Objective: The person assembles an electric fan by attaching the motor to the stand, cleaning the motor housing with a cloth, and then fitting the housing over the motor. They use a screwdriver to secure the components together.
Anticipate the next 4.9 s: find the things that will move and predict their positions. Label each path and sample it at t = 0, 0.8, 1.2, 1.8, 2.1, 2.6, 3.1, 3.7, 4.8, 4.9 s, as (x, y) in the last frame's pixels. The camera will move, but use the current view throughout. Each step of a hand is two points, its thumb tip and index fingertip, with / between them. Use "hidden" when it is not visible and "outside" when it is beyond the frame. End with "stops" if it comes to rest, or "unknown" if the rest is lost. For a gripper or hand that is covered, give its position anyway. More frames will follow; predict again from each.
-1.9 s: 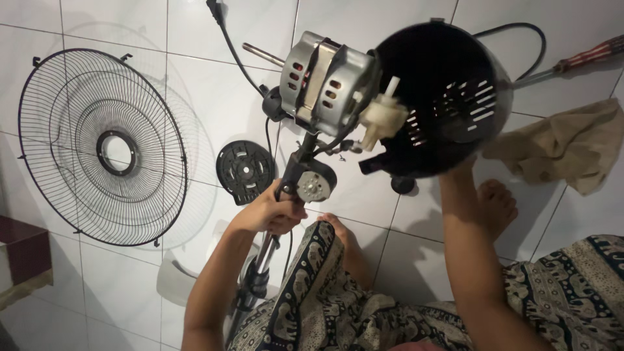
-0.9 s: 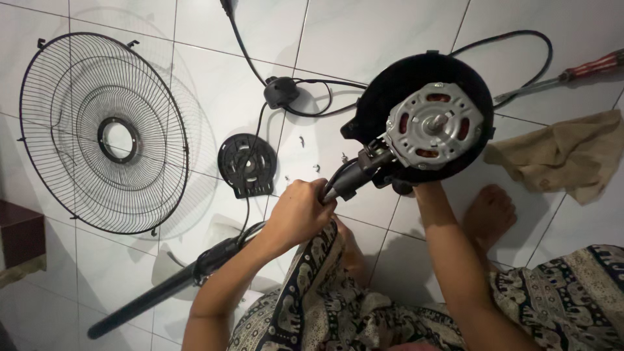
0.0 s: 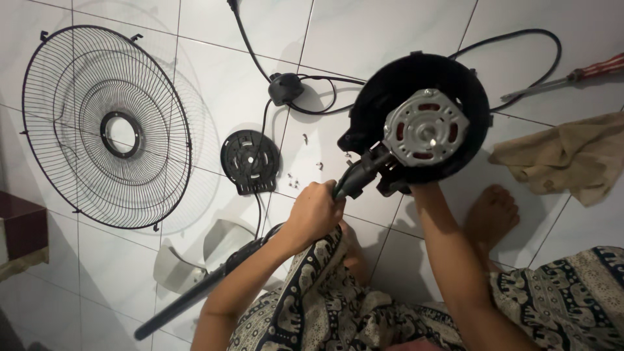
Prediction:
silver fan motor on stand pole: (425, 130) (418, 122) (396, 95) (397, 100) (402, 103) (391, 104) (384, 91) (382, 88) (392, 103) (393, 104)
black plastic motor housing: (419, 117) (416, 107) (397, 92) (386, 95) (395, 100) (380, 103) stops
left hand: (342, 196)/(335, 198) (344, 190)/(339, 190) (339, 180)/(335, 182) (339, 179)/(332, 181) (338, 180)/(334, 180) (341, 178)/(338, 177) (334, 170)/(330, 169) (330, 159)/(326, 160) (329, 156)/(324, 154) (330, 156)/(324, 153)
right hand: (427, 127)/(415, 107) (427, 129)/(412, 112) (426, 135)/(406, 123) (402, 131)/(388, 130) (417, 138)/(414, 125) (411, 114)/(404, 81) (397, 84)/(384, 74) (393, 82)/(380, 74) (400, 115)/(397, 104) (402, 114)/(397, 103)

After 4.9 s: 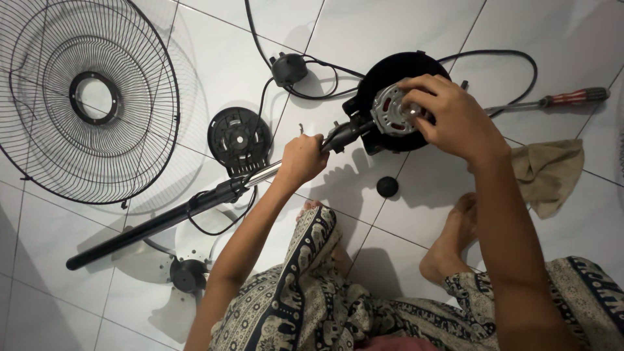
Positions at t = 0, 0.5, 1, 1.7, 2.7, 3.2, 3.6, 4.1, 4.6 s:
silver fan motor on stand pole: (397, 108) (405, 116) (406, 115) (394, 102) (400, 116) (386, 103) (371, 109) (367, 116) (364, 109)
black plastic motor housing: (400, 100) (400, 100) (405, 102) (393, 101) (395, 102) (381, 103) (381, 103) (381, 103) (375, 102)
left hand: (324, 152)/(318, 148) (333, 155)/(329, 133) (338, 157)/(335, 141) (332, 152)/(329, 133) (333, 153)/(334, 129) (328, 148)/(322, 135) (324, 150)/(318, 129) (330, 108)/(323, 55) (338, 89)/(337, 86)
right hand: (409, 117)/(407, 105) (451, 91)/(456, 65) (446, 101)/(443, 78) (445, 95)/(433, 84) (448, 91)/(433, 80) (412, 85)/(421, 44) (382, 109)/(384, 101) (372, 110)/(363, 90) (369, 102)/(363, 81)

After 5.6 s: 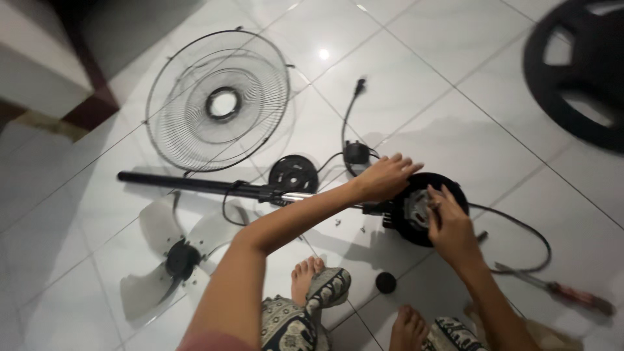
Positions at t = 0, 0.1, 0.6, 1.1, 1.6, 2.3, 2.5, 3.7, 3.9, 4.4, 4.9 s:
silver fan motor on stand pole: (419, 209) (422, 204) (423, 203) (429, 200) (441, 201) (451, 203) (451, 203) (455, 208) (450, 211) (451, 215) (449, 217)
black plastic motor housing: (429, 209) (428, 205) (433, 203) (440, 199) (456, 213) stops
small black plastic pin knob: (481, 238) (481, 238) (481, 238) (481, 238) (481, 238) (481, 238) (481, 238) (495, 242) (497, 238) (481, 237) (484, 236)
left hand: (404, 184)/(419, 165) (418, 194)/(427, 173) (410, 240)/(429, 173) (414, 234)/(428, 164) (407, 235)/(427, 173) (377, 165)/(373, 128) (348, 150)/(344, 125) (436, 216)/(451, 187) (435, 229)/(453, 184) (438, 243)/(464, 188) (433, 240)/(465, 193)
right hand: (431, 209)/(430, 191) (430, 206)/(432, 189) (436, 207)/(433, 199) (439, 198)/(441, 183) (446, 204)/(453, 187) (548, 241)/(552, 237) (497, 253)/(499, 247) (481, 244)/(488, 243) (495, 247)/(498, 245) (487, 243)/(485, 235) (484, 242)/(486, 234)

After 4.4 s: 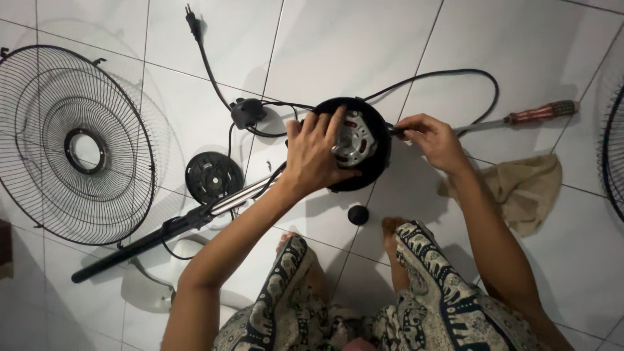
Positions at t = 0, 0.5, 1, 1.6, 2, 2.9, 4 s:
silver fan motor on stand pole: (351, 138) (349, 143) (348, 154) (334, 154) (346, 144) (345, 146) (341, 147)
left hand: (354, 177)/(339, 109) (346, 178)/(341, 114) (351, 187)/(339, 126) (336, 187)/(328, 126) (343, 179)/(341, 119) (343, 181)/(339, 121) (341, 180)/(338, 123)
right hand: (406, 133)/(400, 126) (400, 136)/(399, 126) (408, 135)/(403, 126) (405, 136)/(400, 127) (400, 135)/(395, 126) (398, 140)/(393, 131) (395, 140)/(390, 130)

